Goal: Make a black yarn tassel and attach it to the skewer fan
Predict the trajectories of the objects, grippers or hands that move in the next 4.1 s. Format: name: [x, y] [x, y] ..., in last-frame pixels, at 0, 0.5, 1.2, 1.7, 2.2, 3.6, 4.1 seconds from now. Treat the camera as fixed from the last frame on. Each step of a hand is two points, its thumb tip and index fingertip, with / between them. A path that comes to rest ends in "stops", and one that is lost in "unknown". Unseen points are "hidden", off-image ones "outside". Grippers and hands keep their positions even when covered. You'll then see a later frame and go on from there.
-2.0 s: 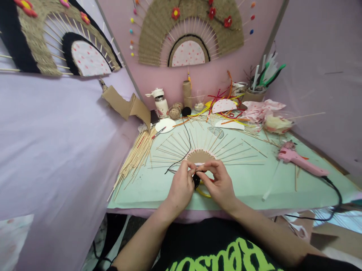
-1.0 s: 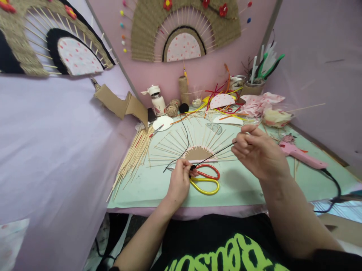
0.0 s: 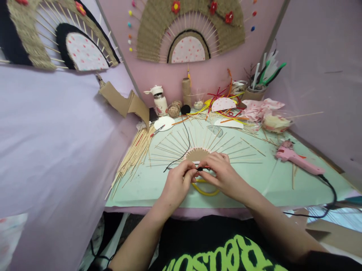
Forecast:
black yarn tassel: [199, 171] [200, 175] [206, 163] [189, 172] [192, 176] [148, 173] [141, 171]
scissors with red and yellow handles: [202, 183] [202, 183] [202, 183] [202, 183] [202, 183] [194, 179] [210, 185]
left hand: [193, 170]/[195, 171] [197, 172]/[193, 172] [180, 169]/[181, 167] [193, 172]/[195, 168] [194, 175]/[193, 167] [147, 159]/[146, 149] [139, 159]/[141, 154]
right hand: [200, 171]/[200, 171] [205, 176]/[202, 176] [213, 157]/[209, 153] [198, 166]/[196, 166] [194, 167]/[190, 167] [204, 172]/[205, 170] [226, 188]/[223, 186]

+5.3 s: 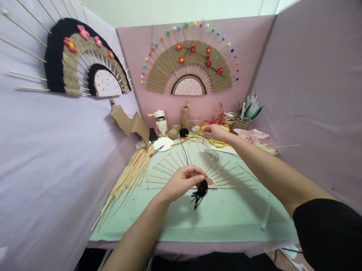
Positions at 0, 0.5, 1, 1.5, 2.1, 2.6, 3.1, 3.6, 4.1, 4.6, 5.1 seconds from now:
black yarn tassel: [200, 192] [207, 216] [203, 208] [195, 162] [189, 162] [193, 163] [192, 165] [191, 162] [192, 166] stops
scissors with red and yellow handles: [210, 138] [218, 142] stops
long strand of black yarn: [186, 157] [187, 165] [183, 122] [189, 122] stops
left hand: [208, 177]/[206, 179] [215, 203]/[217, 204] [212, 193]/[211, 194] [193, 160]/[193, 151] [187, 159]/[185, 153] [187, 162]/[191, 152] [189, 158]/[187, 153] [187, 160]/[187, 153] [191, 163]/[191, 153] [188, 162]/[189, 152] [190, 158]/[189, 152]
right hand: [204, 134]/[203, 134] [180, 148]/[182, 144] [188, 115]/[188, 116] [198, 148]/[197, 152] [194, 157]/[194, 157] [197, 153]/[192, 156] [192, 159]/[190, 164] [200, 151]/[199, 156] [195, 155]/[196, 153] [193, 162]/[192, 157] [192, 165]/[192, 157]

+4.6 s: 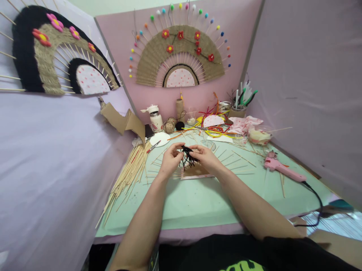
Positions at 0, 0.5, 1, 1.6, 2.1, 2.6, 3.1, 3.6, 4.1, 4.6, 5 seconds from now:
black yarn tassel: [188, 156] [189, 156] [182, 153] [193, 176] [211, 200] [204, 193] [205, 204] [209, 216] [207, 208] [206, 206] [204, 202]
left hand: [184, 154]/[184, 144] [186, 150]/[184, 144] [177, 145]/[174, 141] [195, 163]/[194, 156] [214, 202]/[217, 213] [196, 180]/[195, 181] [203, 182]/[203, 179] [208, 195]/[210, 195] [202, 191]/[200, 179] [207, 195]/[205, 184] [193, 185]/[197, 182]
right hand: [188, 153]/[188, 149] [188, 157]/[188, 149] [189, 166]/[186, 164] [194, 152]/[187, 159] [204, 172]/[209, 178] [198, 172]/[200, 176] [202, 163]/[203, 165] [212, 154]/[211, 152] [201, 148]/[201, 148] [195, 150]/[193, 152] [196, 147]/[193, 150]

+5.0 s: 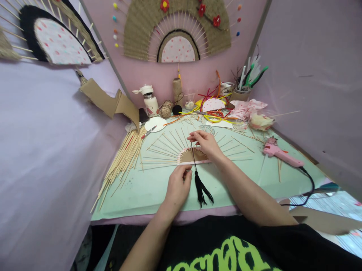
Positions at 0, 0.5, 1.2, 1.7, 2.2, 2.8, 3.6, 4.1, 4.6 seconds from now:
black yarn tassel: [200, 187] [199, 186] [199, 186] [199, 179] stops
left hand: [190, 171]/[193, 168] [193, 159]/[194, 162] [191, 151]/[193, 154] [189, 148]/[192, 148] [187, 147]/[191, 144] [188, 153]/[191, 154] [188, 157]/[195, 153] [187, 156]/[191, 151] [185, 158]/[192, 162]
right hand: [194, 132]/[190, 136] [199, 130]/[194, 134] [202, 139]/[196, 146] [196, 160]/[194, 164] [200, 158]/[194, 160] [202, 158]/[197, 154] [195, 152]/[194, 154] [199, 149]/[198, 151] [200, 157]/[196, 158]

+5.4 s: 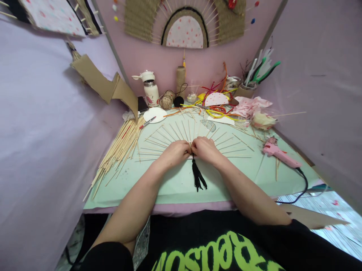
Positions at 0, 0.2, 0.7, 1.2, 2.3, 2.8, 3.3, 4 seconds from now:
left hand: [189, 153]/[192, 157] [188, 152]/[192, 154] [191, 151]/[194, 153] [191, 149]/[195, 150] [190, 152]/[194, 153] stops
right hand: [193, 145]/[194, 149] [196, 147]/[196, 147] [194, 173]/[193, 170] [195, 170]/[196, 167] [198, 147]/[196, 150] [203, 151]/[197, 148] [199, 156]/[192, 153] [199, 154]/[190, 148]

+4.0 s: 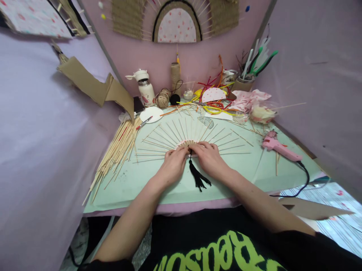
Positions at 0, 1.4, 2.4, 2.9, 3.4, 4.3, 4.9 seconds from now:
left hand: [185, 156]/[192, 155] [191, 163]/[190, 154] [194, 162]/[194, 154] [193, 162]/[193, 153] [190, 163]/[195, 158] [191, 163]/[195, 159] [187, 163]/[193, 158]
right hand: [196, 153]/[187, 147] [202, 151]/[193, 143] [199, 154]/[194, 152] [197, 154]/[190, 149] [249, 132]/[246, 146] [216, 90]/[219, 84] [217, 89]/[219, 87]

